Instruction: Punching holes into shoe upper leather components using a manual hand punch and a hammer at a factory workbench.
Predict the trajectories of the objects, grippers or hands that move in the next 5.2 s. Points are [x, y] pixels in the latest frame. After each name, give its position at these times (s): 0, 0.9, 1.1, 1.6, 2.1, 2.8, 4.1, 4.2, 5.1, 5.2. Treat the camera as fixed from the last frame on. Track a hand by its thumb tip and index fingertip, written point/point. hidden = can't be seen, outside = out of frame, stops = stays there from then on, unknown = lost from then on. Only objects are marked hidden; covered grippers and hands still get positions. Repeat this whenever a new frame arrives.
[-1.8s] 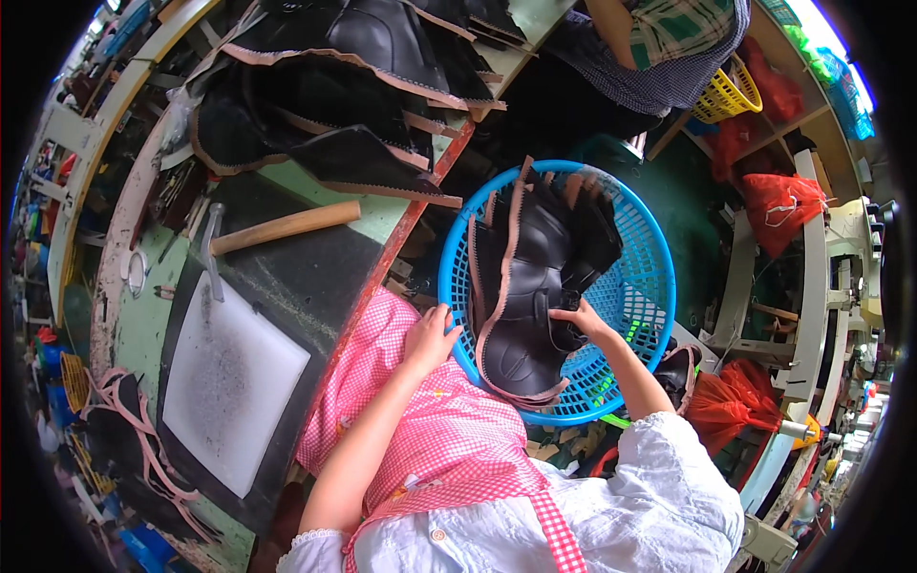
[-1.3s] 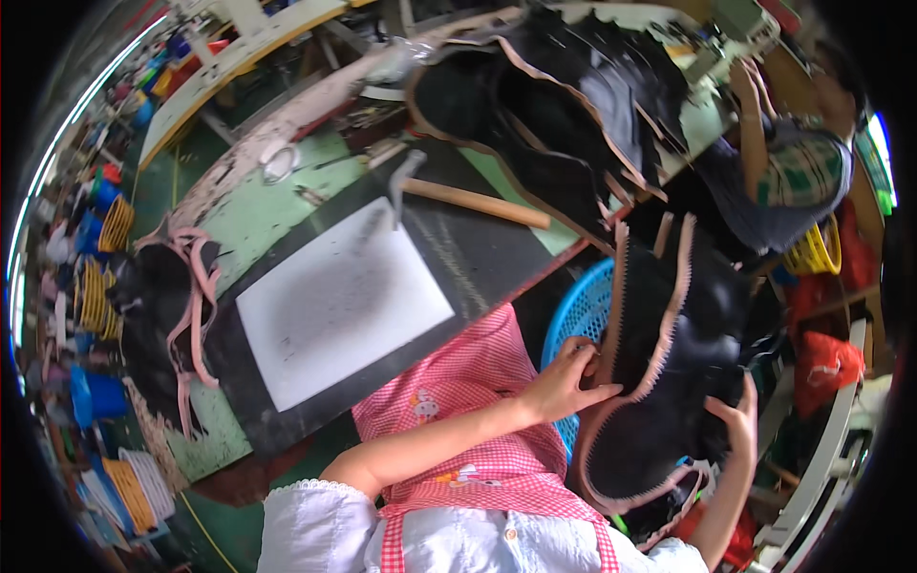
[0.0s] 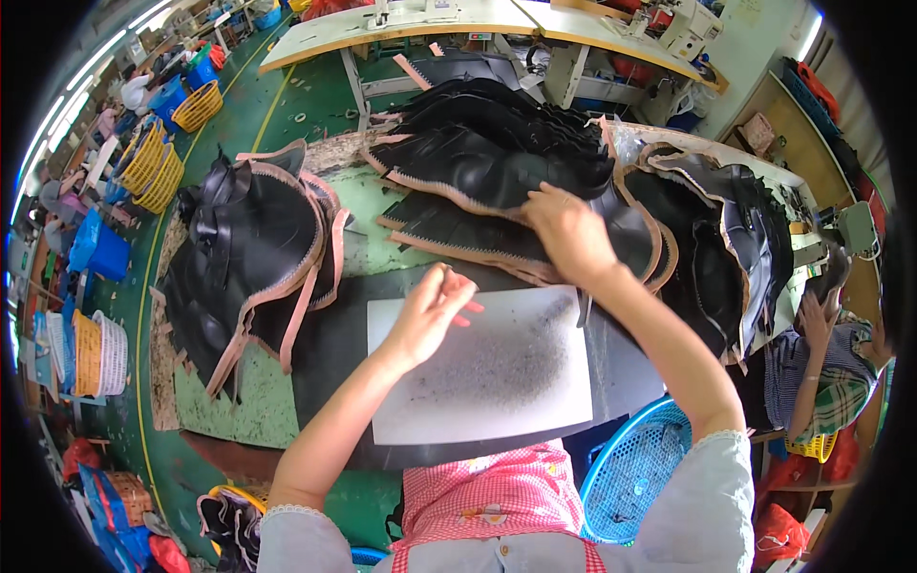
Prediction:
hammer with wooden handle: [585, 305] [585, 305] [642, 312] [524, 395] [519, 372] [514, 374] [523, 357] [508, 366] stops
small metal hand punch: hidden hidden hidden [458, 374] [456, 320] [464, 330] [481, 359] [480, 357] [442, 330] [445, 332]
stack of black leather shoe uppers: [509, 165] [509, 215] stops
black leather upper with tan trim: [523, 244] [467, 376] [456, 373] [449, 379] stops
left hand: [468, 283]/[465, 286] [475, 415]/[463, 406] [468, 419]/[456, 403] [446, 387]/[453, 374] [459, 333]/[464, 318] [475, 341]/[475, 337] [475, 364]/[475, 353] [473, 365]/[474, 354] [451, 340]/[456, 335] [451, 343]/[456, 337]
right hand: [536, 218]/[529, 209] [623, 314]/[631, 294] [656, 332]/[664, 334] [532, 411]/[547, 396] [516, 392]/[526, 377] [520, 400]/[527, 382] [534, 380]/[540, 365] [522, 383]/[528, 369] [518, 392]/[520, 384] [518, 391]/[521, 384]

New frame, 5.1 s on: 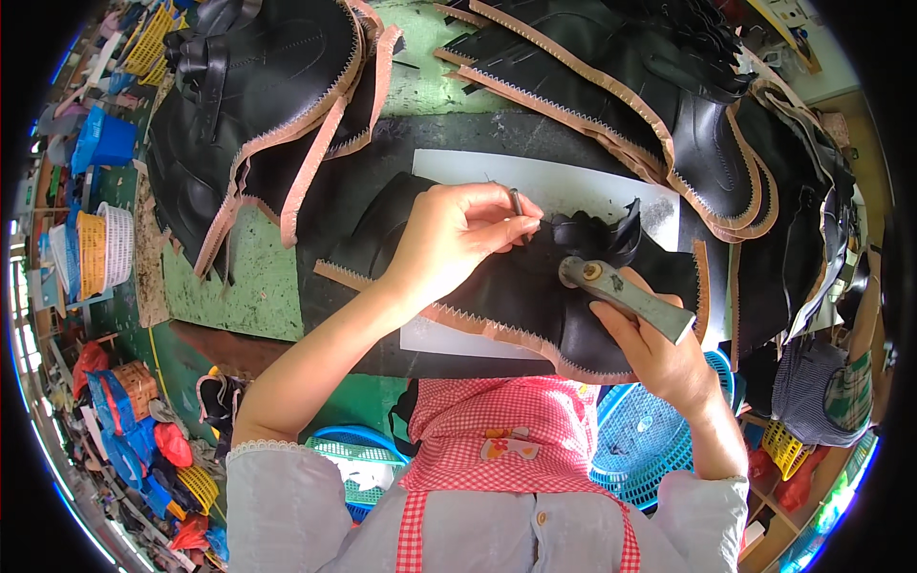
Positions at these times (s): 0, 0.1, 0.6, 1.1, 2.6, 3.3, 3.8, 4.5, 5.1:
hammer with wooden handle: [623, 294] [625, 293] [629, 277] [616, 281] [725, 146] [614, 335] [612, 331] [621, 325] [609, 318]
small metal hand punch: [517, 206] [521, 210] [515, 215] [514, 214] hidden hidden [519, 262] [520, 258] [518, 254]
black leather upper with tan trim: [516, 279] [516, 279] [516, 279] [516, 279] [241, 84] [230, 108] stops
black leather upper with tan trim: hidden hidden hidden hidden [614, 88] [510, 296] [500, 309] stops
left hand: [528, 223]/[533, 217] [528, 228]/[532, 219] [524, 235]/[531, 226] [519, 235]/[528, 226] [186, 117]/[174, 107] [491, 357]/[508, 335] [520, 282]/[529, 262] [532, 277]/[531, 267] [522, 269]/[530, 262]
right hand: [601, 314]/[605, 305] [601, 313]/[606, 305] [591, 304]/[604, 289] [596, 300]/[601, 286] [705, 152]/[711, 146] [600, 351]/[617, 337] [593, 350]/[611, 331] [604, 345]/[620, 332] [587, 340]/[601, 333]

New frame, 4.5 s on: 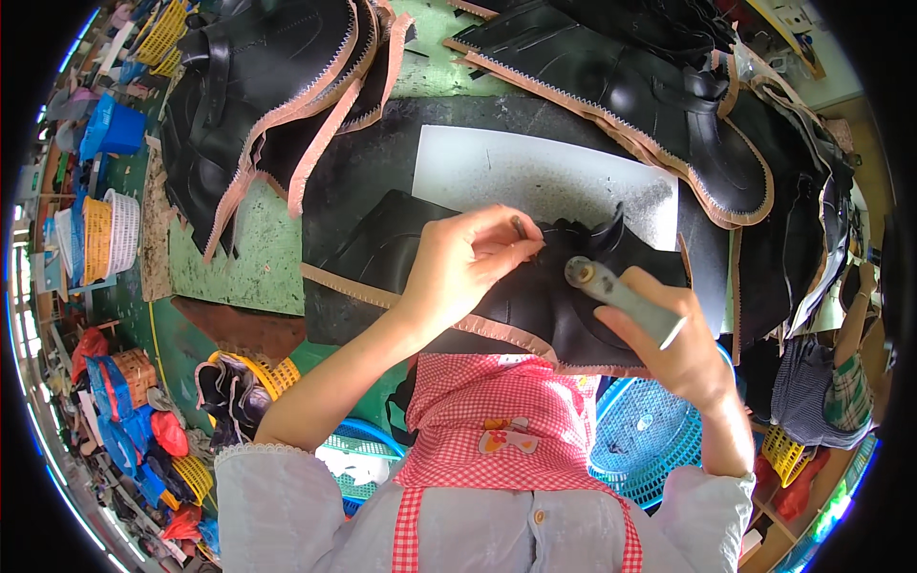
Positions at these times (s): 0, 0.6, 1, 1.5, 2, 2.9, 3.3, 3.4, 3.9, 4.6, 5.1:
hammer with wooden handle: [622, 298] [610, 292] [653, 333] [594, 307] [682, 268] [675, 364] [577, 328] [582, 321] [658, 134] [751, 150] [575, 388]
small metal hand punch: [521, 232] [520, 228] [510, 225] [499, 220] [509, 244] [520, 277] hidden hidden hidden hidden hidden
black leather upper with tan trim: [504, 291] [504, 291] [504, 291] [504, 291] [504, 291] [504, 291] [504, 291] [503, 283] [267, 78] [264, 67] [268, 85]
black leather upper with tan trim: hidden hidden hidden hidden hidden hidden hidden hidden hidden [625, 77] [513, 268]
left hand: [533, 250]/[532, 241] [523, 242]/[531, 237] [533, 275]/[536, 260] [504, 230]/[513, 224] [508, 263]/[515, 248] [507, 282]/[511, 270] [525, 221]/[483, 194] [526, 254]/[500, 219] [213, 93]/[202, 91] [314, 74]/[297, 77] [512, 310]/[502, 306]
right hand: [605, 317]/[620, 305] [587, 314]/[602, 308] [596, 330]/[609, 311] [568, 329]/[590, 317] [632, 320]/[633, 288] [576, 345]/[594, 333] [560, 340]/[581, 330] [561, 339]/[580, 331] [665, 143]/[669, 115] [728, 148]/[729, 138] [572, 401]/[574, 371]

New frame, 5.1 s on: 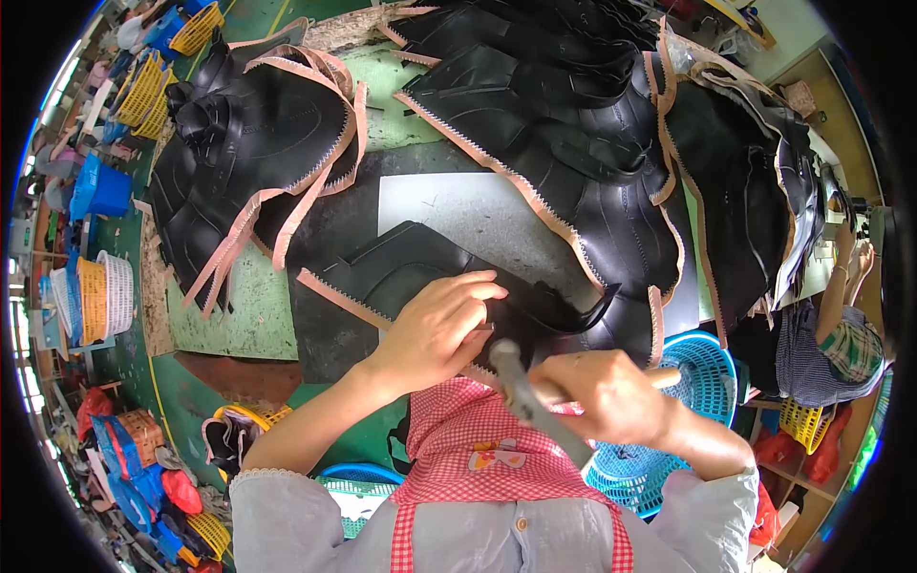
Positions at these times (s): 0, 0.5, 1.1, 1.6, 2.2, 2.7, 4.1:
hammer with wooden handle: [552, 394] [602, 315] [591, 357] [596, 352] [612, 334] [612, 344] [599, 344]
small metal hand punch: hidden hidden hidden [527, 289] [531, 279] [528, 279] [510, 273]
black leather upper with tan trim: [480, 294] [479, 308] [481, 307] [473, 313] stops
left hand: [483, 332]/[472, 328] [500, 375]/[487, 365] [501, 304]/[513, 291] [529, 302]/[536, 295] [536, 297]/[538, 290] [532, 294]/[537, 290] [512, 283]/[522, 277]
right hand: [551, 406]/[547, 378] [581, 335]/[594, 318] [572, 366]/[587, 358] [578, 361]/[585, 356] [589, 356]/[596, 340] [585, 359]/[597, 353] [576, 361]/[579, 347]

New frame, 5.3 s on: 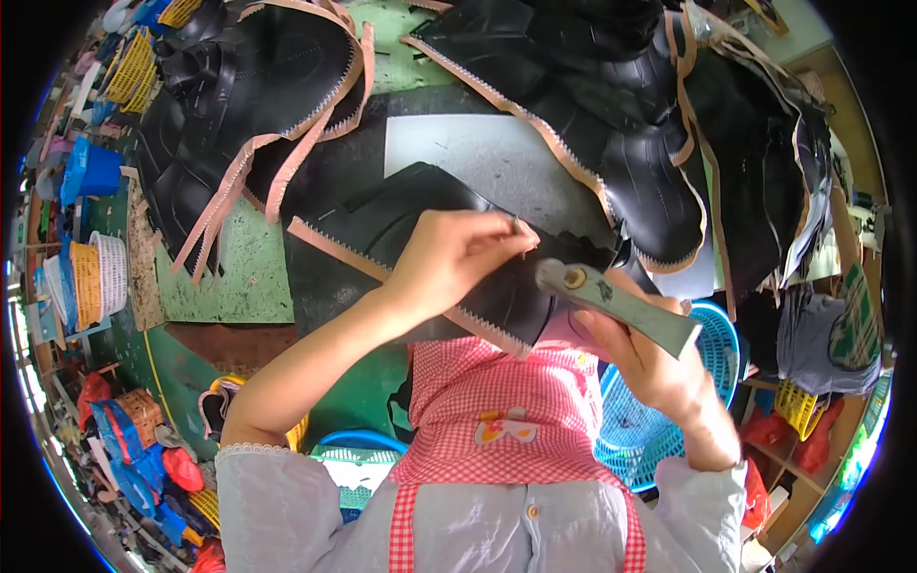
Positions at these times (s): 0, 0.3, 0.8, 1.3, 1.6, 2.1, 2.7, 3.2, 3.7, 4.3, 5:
hammer with wooden handle: [616, 302] [604, 304] [628, 198] [589, 328] [605, 340] [625, 278] [628, 281] [648, 289] [629, 277] stops
small metal hand punch: [516, 229] hidden hidden hidden hidden [547, 218] [535, 215] [535, 215] [536, 214] [516, 204] [511, 209]
black leather upper with tan trim: [484, 269] [491, 274] [240, 87] [232, 81] [228, 97] stops
black leather upper with tan trim: [585, 112] [585, 112] [585, 112] [510, 201] [503, 256] [506, 275] stops
left hand: [520, 241]/[526, 245] [555, 229]/[532, 205] [148, 98]/[127, 124] [251, 92]/[269, 100] [512, 270]/[538, 258] [547, 242]/[558, 226] [547, 233]/[549, 226] [554, 256]/[558, 243] [543, 232]/[548, 222] [526, 217]/[534, 212] [533, 244]/[536, 229]
right hand: [580, 326]/[594, 311] [581, 322]/[588, 314] [605, 223]/[636, 174] [595, 306]/[584, 276] [610, 353]/[613, 315] [603, 296]/[622, 283] [606, 297]/[621, 292] [613, 305]/[622, 286] [606, 295]/[615, 289] [597, 299]/[607, 291] [604, 298]/[617, 284]

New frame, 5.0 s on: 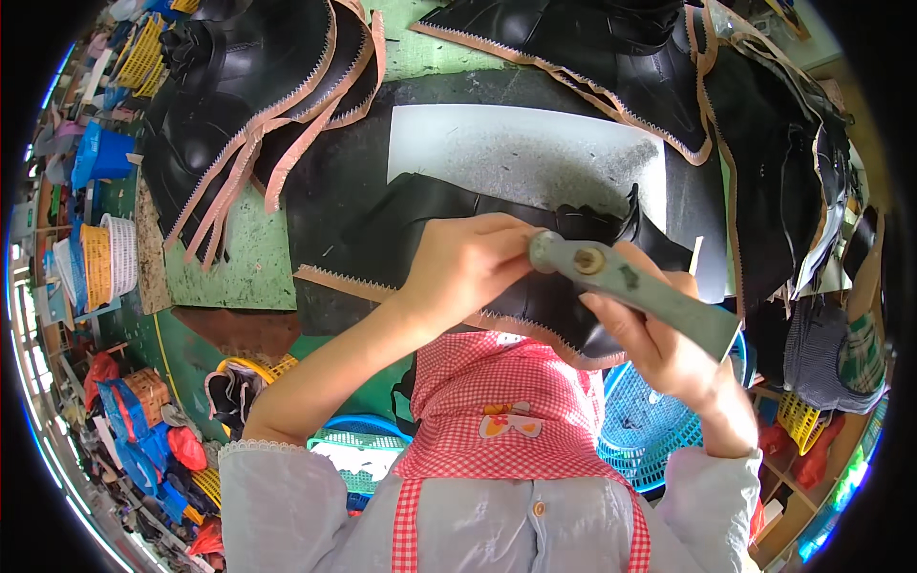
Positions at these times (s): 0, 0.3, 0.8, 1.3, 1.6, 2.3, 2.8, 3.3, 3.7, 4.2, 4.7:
hammer with wooden handle: [630, 285] [612, 281] [610, 288] [689, 184] [632, 103] [569, 321] [644, 328] [646, 273] [634, 333] stops
small metal hand punch: [516, 203] [513, 206] hidden hidden hidden hidden hidden hidden hidden [603, 247] [573, 241]
black leather upper with tan trim: [504, 272] [504, 272] [504, 272] [345, 126] [241, 75] [234, 79] stops
black leather upper with tan trim: hidden hidden hidden hidden [568, 35] [541, 177] [532, 214] [503, 253] [499, 250] stops
left hand: [537, 241]/[541, 225] [521, 221]/[529, 218] [509, 189]/[504, 198] [287, 118]/[254, 128] [263, 90]/[239, 88] [334, 159]/[373, 170] [559, 259]/[571, 234] [539, 293]/[537, 283] [544, 293]/[544, 285] [573, 248]/[595, 231] [575, 260]/[579, 253]
right hand: [605, 301]/[620, 287] [588, 297]/[595, 285] [583, 307]/[586, 290] [642, 193]/[662, 184] [625, 106]/[632, 87] [592, 299]/[582, 274] [628, 330]/[646, 321] [635, 274]/[651, 265] [616, 333]/[633, 323] [603, 330]/[617, 324] [610, 340]/[620, 329]

